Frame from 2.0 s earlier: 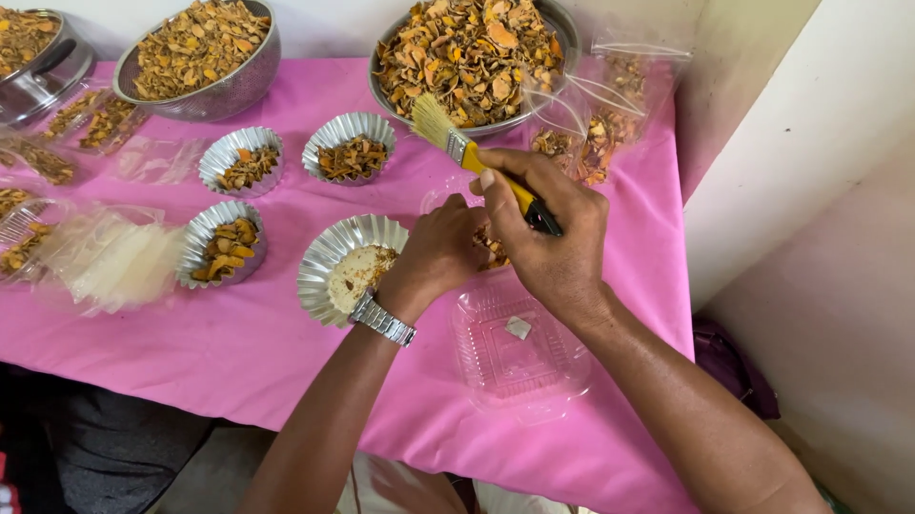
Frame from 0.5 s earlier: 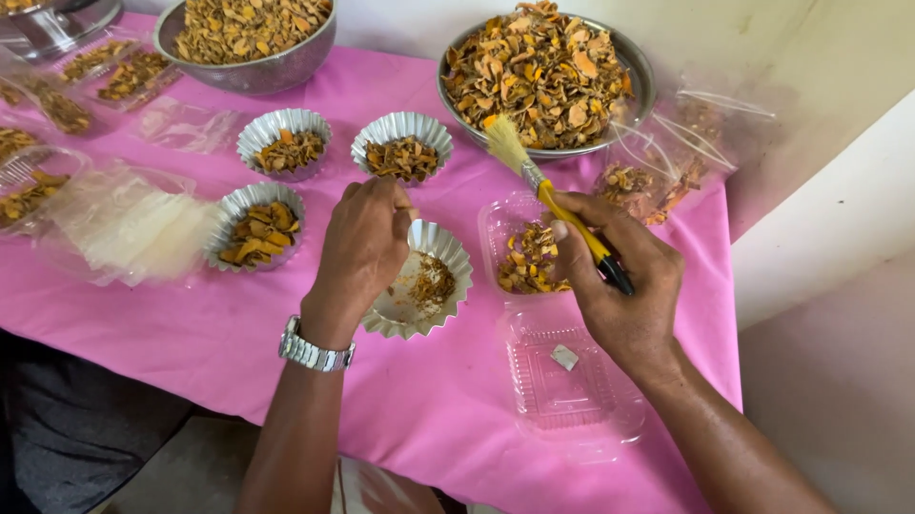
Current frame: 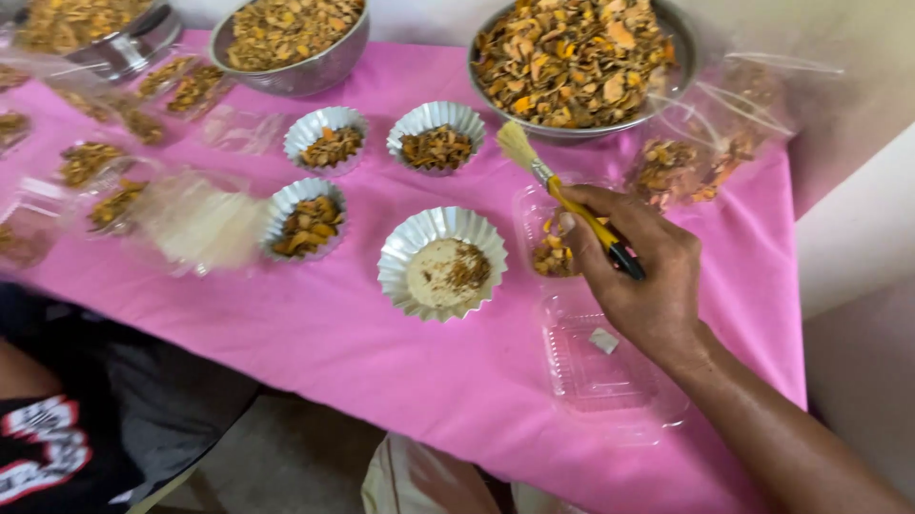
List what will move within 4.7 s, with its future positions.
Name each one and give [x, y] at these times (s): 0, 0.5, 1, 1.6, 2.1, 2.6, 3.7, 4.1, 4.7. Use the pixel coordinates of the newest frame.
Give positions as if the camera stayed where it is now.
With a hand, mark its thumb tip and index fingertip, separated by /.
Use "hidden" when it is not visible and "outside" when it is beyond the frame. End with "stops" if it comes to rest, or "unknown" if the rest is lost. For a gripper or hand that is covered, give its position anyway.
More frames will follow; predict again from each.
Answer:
yellow-handled paintbrush: [569, 200] [587, 208] [581, 204] [571, 218] [562, 226] [547, 248] [560, 241] [556, 243] [551, 246]
right hand: [569, 222]/[569, 189] [583, 228]/[584, 197] [573, 222]/[572, 196] [578, 245]/[573, 211] [564, 253]/[560, 221] [544, 266]/[537, 238] [555, 261]/[548, 228] [549, 261]/[545, 233] [549, 261]/[542, 235]

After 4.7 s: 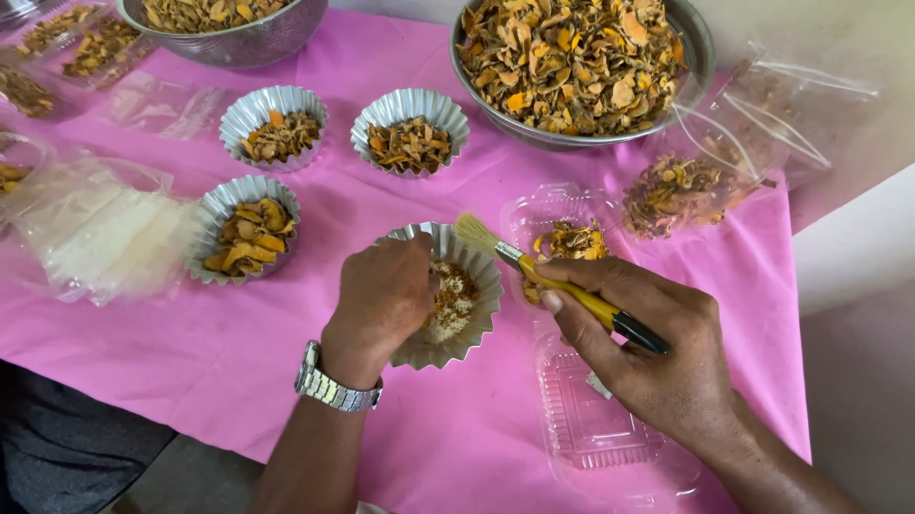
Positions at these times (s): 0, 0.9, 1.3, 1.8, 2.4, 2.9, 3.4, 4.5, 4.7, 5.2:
yellow-handled paintbrush: [558, 283] [550, 303] [530, 315] [542, 295] [552, 291] [578, 279] [591, 259] [591, 258] [595, 257] [635, 230]
left hand: [428, 274]/[419, 270] [409, 282]/[399, 295] [424, 281]/[415, 297] [424, 292]/[423, 301] [408, 314]/[385, 319] [377, 327]/[385, 284] [320, 248]/[318, 243] [416, 222]/[425, 229] [392, 211]/[411, 217] [458, 271]/[467, 255]
right hand: [555, 302]/[546, 268] [542, 319]/[531, 286] [526, 331]/[516, 302] [539, 320]/[530, 285] [550, 309]/[542, 276] [567, 302]/[564, 258] [589, 297]/[582, 252] [594, 293]/[597, 250] [594, 290]/[594, 247] [630, 263]/[625, 223]

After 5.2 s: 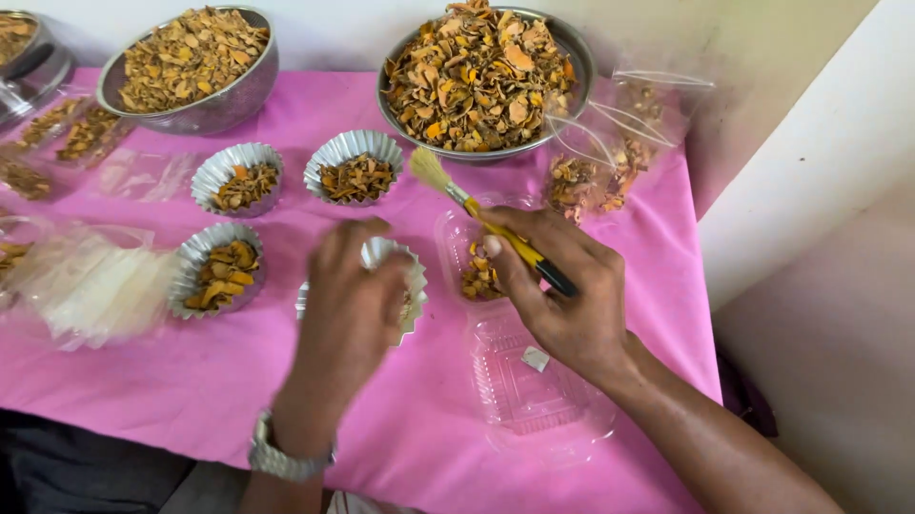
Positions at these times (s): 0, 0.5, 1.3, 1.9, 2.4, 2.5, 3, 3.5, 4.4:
yellow-handled paintbrush: [490, 221] [547, 228] [538, 233] [547, 218] [424, 294] [397, 306] [304, 322] [309, 329] [293, 348]
left hand: [396, 279]/[402, 264] [441, 319]/[443, 307] [438, 323]/[439, 313] [320, 305]/[329, 272] [315, 327]/[285, 293] [309, 325]/[291, 294] [291, 307]/[277, 289] [287, 307]/[272, 292] [113, 279]/[113, 300]
right hand: [491, 247]/[483, 217] [505, 250]/[500, 215] [501, 251]/[494, 219] [527, 237]/[518, 208] [455, 283]/[445, 266] [439, 297]/[425, 275] [343, 339]/[335, 329] [352, 379]/[322, 328] [497, 293]/[482, 256]

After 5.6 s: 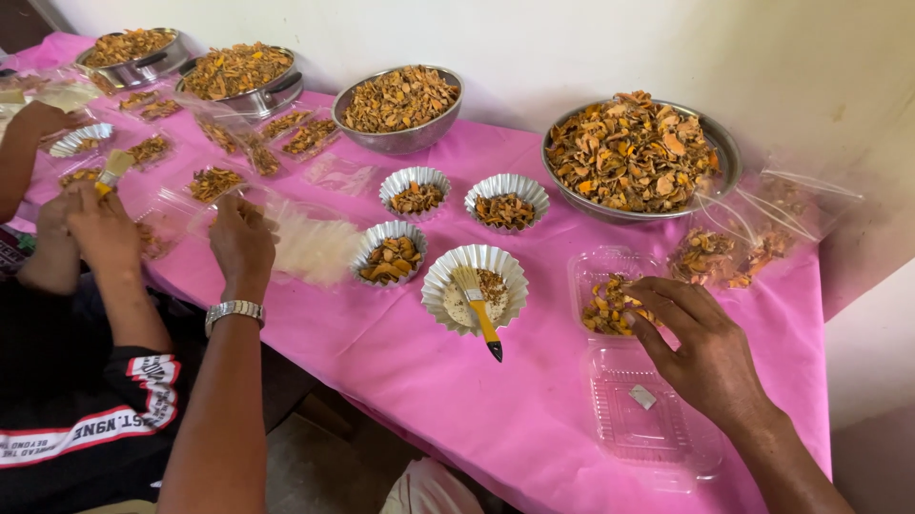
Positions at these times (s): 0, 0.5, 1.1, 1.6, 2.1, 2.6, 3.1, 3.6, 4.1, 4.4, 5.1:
small clear zip bag: [266, 217] [227, 202] [489, 340] [496, 375] [485, 368] [489, 340] [480, 322] [485, 317] [498, 326] [485, 327] [518, 346]
left hand: [246, 213]/[251, 215] [187, 184]/[191, 161] [436, 332]/[449, 314] [464, 381]/[472, 370] [447, 363]/[450, 372] [478, 336]/[481, 334] [463, 364]/[460, 374] [504, 374]/[499, 385] [509, 363]/[469, 290] [478, 345]/[440, 297] [494, 354]/[490, 301]
right hand: [636, 318]/[631, 291] [620, 326]/[619, 288] [514, 328]/[493, 321] [506, 351]/[499, 362] [505, 335]/[488, 304] [489, 365]/[459, 333] [529, 307]/[499, 300] [523, 297]/[506, 283] [513, 315]/[516, 333] [498, 324]/[491, 310] [550, 391]/[518, 341]

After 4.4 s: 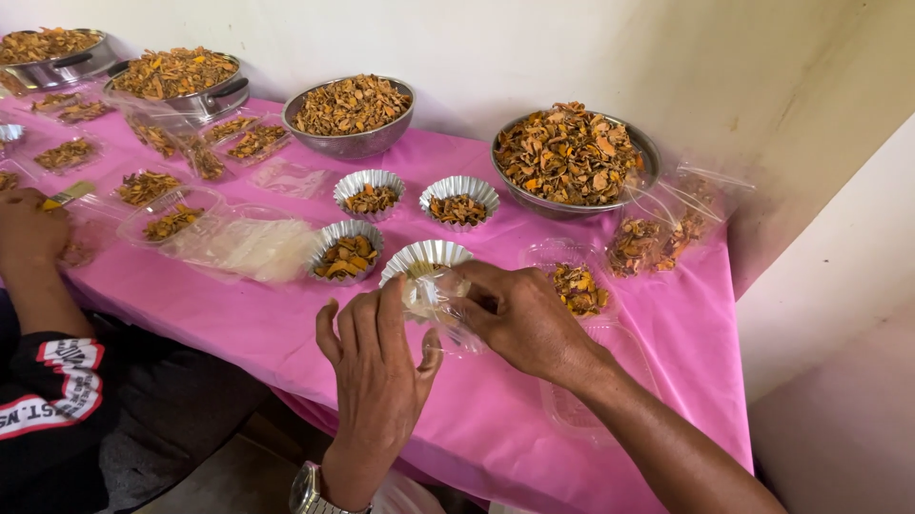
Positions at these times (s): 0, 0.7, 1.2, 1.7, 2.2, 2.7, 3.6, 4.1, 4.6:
small clear zip bag: [440, 307] [473, 321] [509, 358] [514, 355] [540, 369] [530, 395] [553, 282] [579, 222] [553, 214]
left hand: [434, 328]/[396, 279] [449, 336]/[444, 281] [496, 355]/[498, 302] [488, 344]/[492, 309] [545, 377]/[534, 333] [556, 437]/[581, 367] [573, 330]/[578, 263] [608, 255]/[594, 184] [582, 242]/[561, 186]
right hand: [453, 302]/[445, 289] [504, 352]/[473, 314] [514, 376]/[477, 350] [511, 384]/[487, 346] [564, 431]/[537, 365] [559, 430]/[563, 412] [628, 290]/[635, 271] [608, 302]/[613, 293] [572, 279]/[582, 273]

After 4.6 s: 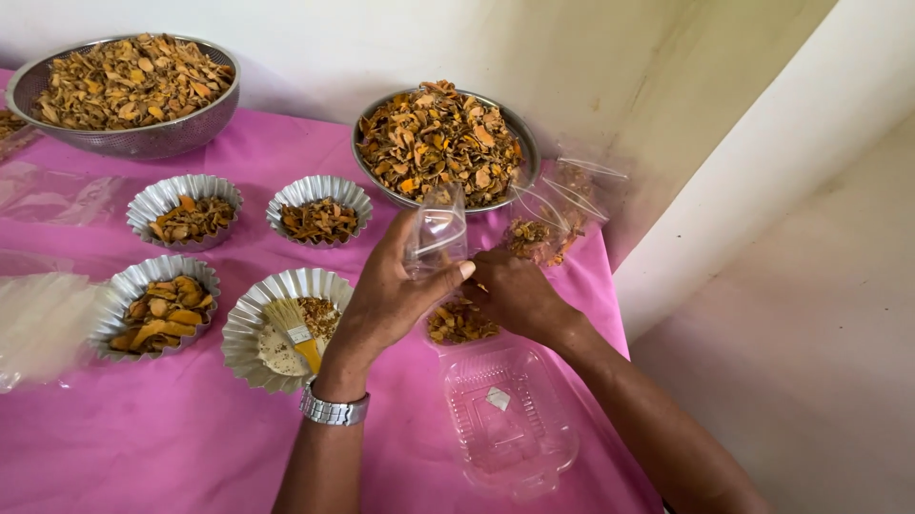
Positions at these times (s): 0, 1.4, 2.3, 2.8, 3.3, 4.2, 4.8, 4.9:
small clear zip bag: [436, 240] [463, 272] [430, 250] [430, 247] [430, 245] [444, 260] [447, 269] [447, 270]
pinch of dried turmeric slices: hidden [471, 245] [428, 305] [426, 305] hidden hidden hidden hidden
pinch of dried turmeric slices: hidden hidden hidden hidden [466, 285] [468, 189] [461, 221] [456, 242]
left hand: [476, 274]/[441, 201] [493, 306]/[492, 235] [464, 280]/[441, 203] [467, 276]/[443, 200] [470, 277]/[432, 199] [489, 301]/[462, 218] [484, 305]/[479, 239] [485, 303]/[478, 236]
right hand: [463, 293]/[473, 283] [487, 231]/[463, 229] [486, 340]/[472, 301] [480, 312]/[466, 293] [468, 301]/[464, 280] [460, 192]/[464, 154] [459, 233]/[446, 208] [464, 232]/[447, 219]

